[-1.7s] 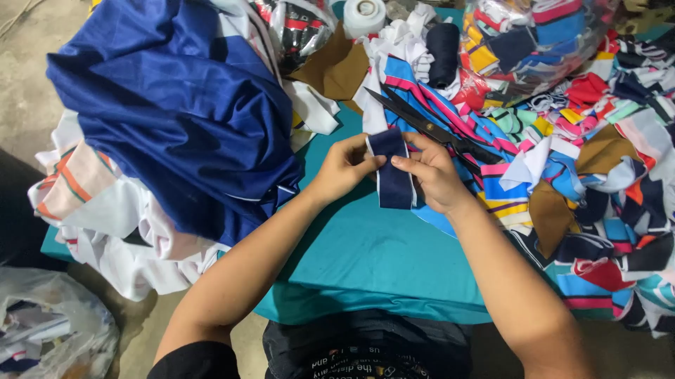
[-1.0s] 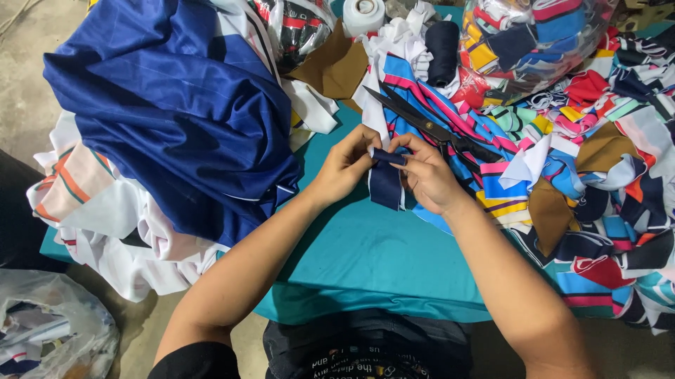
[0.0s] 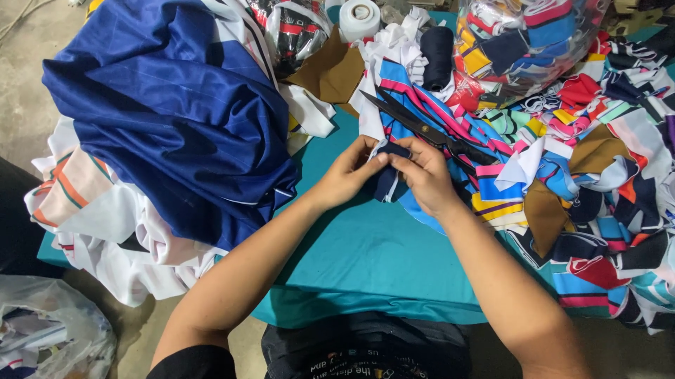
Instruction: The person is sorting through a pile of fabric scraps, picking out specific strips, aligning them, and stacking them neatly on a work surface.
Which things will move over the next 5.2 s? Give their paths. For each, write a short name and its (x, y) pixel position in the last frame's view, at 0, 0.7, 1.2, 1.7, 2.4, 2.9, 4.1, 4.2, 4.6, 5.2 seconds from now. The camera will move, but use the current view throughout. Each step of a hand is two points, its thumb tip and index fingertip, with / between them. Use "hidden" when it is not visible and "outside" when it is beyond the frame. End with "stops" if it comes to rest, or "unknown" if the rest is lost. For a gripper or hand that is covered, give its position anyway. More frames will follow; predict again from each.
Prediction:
navy fabric strip with white edges: (388, 168) (395, 160) (392, 159) (384, 170) (381, 171) (383, 161) (380, 165) (379, 167) (373, 161) (377, 162)
left hand: (390, 156)/(387, 155) (384, 162)/(385, 174) (393, 172)/(389, 151) (378, 152)/(378, 164) (369, 159)/(379, 151) (375, 155)/(376, 143) (368, 144)/(375, 150) (376, 148)/(378, 152) (376, 161)/(375, 149) (374, 159)/(375, 146)
right hand: (388, 157)/(386, 148) (409, 144)/(409, 141) (404, 147)/(402, 141) (385, 159)/(386, 151) (385, 162)/(380, 157) (390, 158)/(387, 144) (397, 154)/(382, 150) (396, 156)/(379, 152) (388, 157)/(384, 152) (382, 164)/(383, 157)

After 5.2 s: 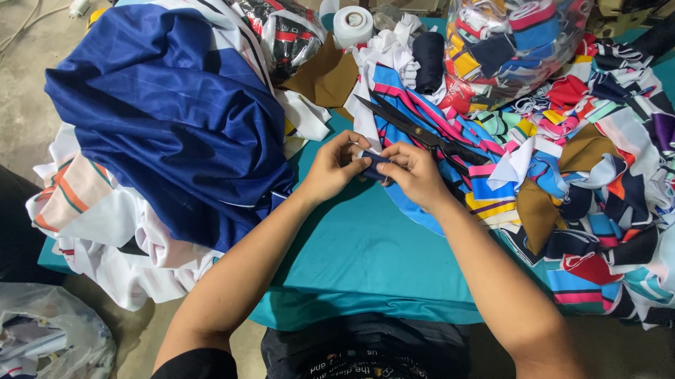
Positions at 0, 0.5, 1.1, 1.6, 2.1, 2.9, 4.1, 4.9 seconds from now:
navy fabric strip with white edges: (372, 164) (371, 164) (375, 160) (375, 157) (370, 156) (374, 157) (471, 116) (458, 118)
left hand: (369, 161)/(370, 148) (371, 159)/(374, 151) (374, 163)/(372, 143) (379, 169)/(374, 148) (371, 162)/(373, 147) (371, 166)/(372, 146) (460, 115)/(473, 103) (432, 107)/(449, 104)
right hand: (378, 167)/(378, 159) (378, 168)/(378, 163) (382, 158)/(379, 161) (382, 162)/(383, 152) (379, 163)/(387, 150) (382, 164)/(382, 152) (477, 123)/(489, 112) (476, 119)/(484, 115)

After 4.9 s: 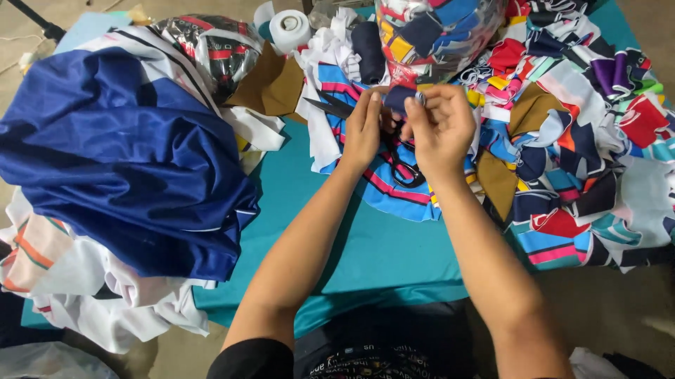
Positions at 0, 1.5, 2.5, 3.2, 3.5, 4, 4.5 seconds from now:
red, white and pale pink fabric strip: (506, 56) (506, 56) (506, 56) (505, 57) (461, 100) (341, 159) (264, 170)
left hand: (375, 94)/(392, 88) (407, 110)/(408, 111) (494, 121)/(504, 83) (501, 94)/(494, 89) (402, 150)/(384, 153) (285, 175)/(265, 182) (255, 142)/(246, 154)
right hand: (413, 98)/(420, 93) outside (508, 175)/(515, 187) (511, 173)/(515, 187) (504, 175)/(509, 185) (330, 192)/(332, 151) (267, 210)/(274, 230)

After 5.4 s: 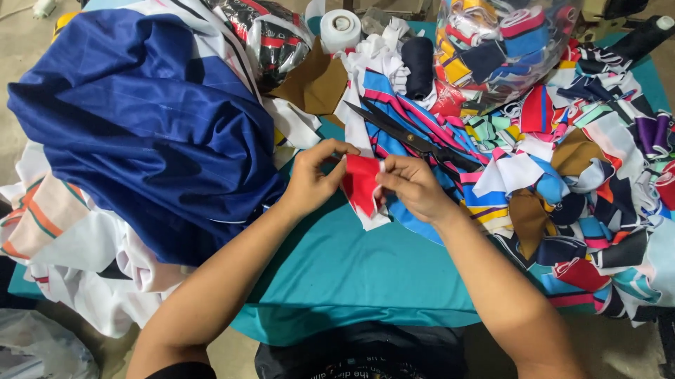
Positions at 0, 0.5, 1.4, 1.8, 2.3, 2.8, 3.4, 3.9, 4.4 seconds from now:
red, white and pale pink fabric strip: (364, 186) (368, 175) (363, 175) (339, 164) (364, 186) (368, 186) (411, 162) (360, 179) (361, 179)
left hand: (347, 157)/(359, 152) (345, 149)/(345, 144) (331, 144)/(329, 143) (322, 143)/(322, 139) (362, 168)/(363, 164) (358, 167)/(368, 173) (361, 189)/(363, 199) (346, 159)/(355, 151) (333, 154)/(345, 138)
right hand: (375, 174)/(377, 183) (397, 143)/(392, 153) (373, 180)/(381, 193) (369, 200)/(361, 191) (370, 170)/(362, 175) (387, 163)/(375, 156) (484, 123)/(477, 126) (356, 193)/(356, 171) (367, 170)/(367, 176)

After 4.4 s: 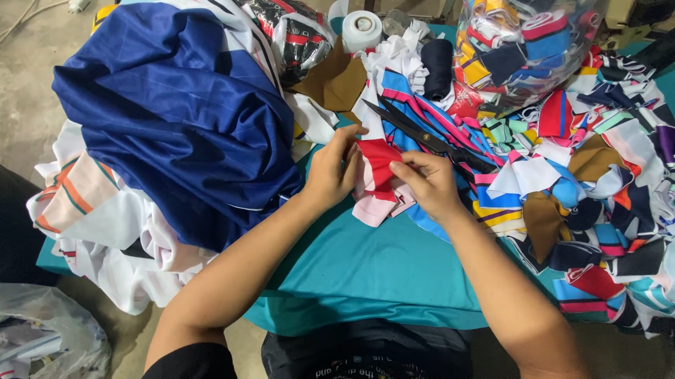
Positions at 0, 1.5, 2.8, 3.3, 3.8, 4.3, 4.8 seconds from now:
red, white and pale pink fabric strip: (378, 174) (402, 155) (372, 167) (380, 167) (368, 159) (363, 150) (368, 150)
left hand: (351, 148)/(363, 133) (386, 180)/(385, 140) (355, 131)/(358, 152) (373, 158)/(384, 136) (359, 154)/(353, 116) (339, 126)/(332, 114) (325, 123)/(326, 112)
right hand: (384, 165)/(383, 171) (420, 156)/(417, 115) (384, 170)/(387, 136) (377, 178)/(371, 169) (369, 183)/(373, 175) (381, 165)/(379, 157) (401, 164)/(399, 168)

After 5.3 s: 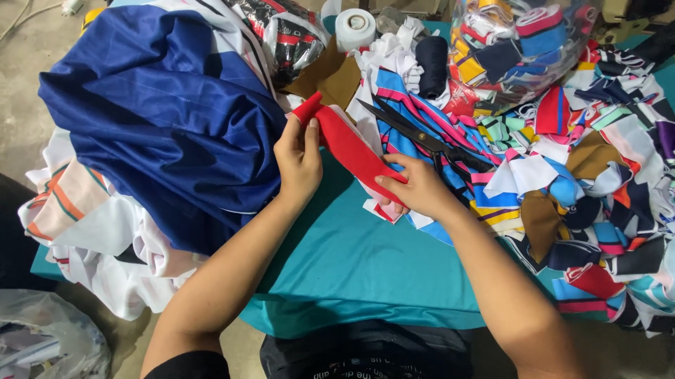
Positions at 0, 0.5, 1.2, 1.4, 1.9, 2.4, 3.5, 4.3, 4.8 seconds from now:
red, white and pale pink fabric strip: (353, 154) (361, 153) (369, 175) (375, 181) (362, 165) (353, 148) (375, 160) (360, 172) (361, 172)
left hand: (312, 118)/(317, 99) (308, 122)/(290, 116) (350, 151)/(343, 155) (374, 178)/(383, 157) (345, 148)/(350, 147) (324, 134)/(325, 128) (352, 158)/(363, 153) (375, 166)/(375, 168) (375, 171)/(367, 169)
right hand: (377, 180)/(378, 160) (393, 164)/(389, 170) (380, 175)/(377, 175) (379, 176)/(377, 178) (379, 190)/(386, 185) (398, 165)/(398, 164) (424, 134)/(429, 129) (379, 161)/(373, 164) (373, 166)/(371, 169)

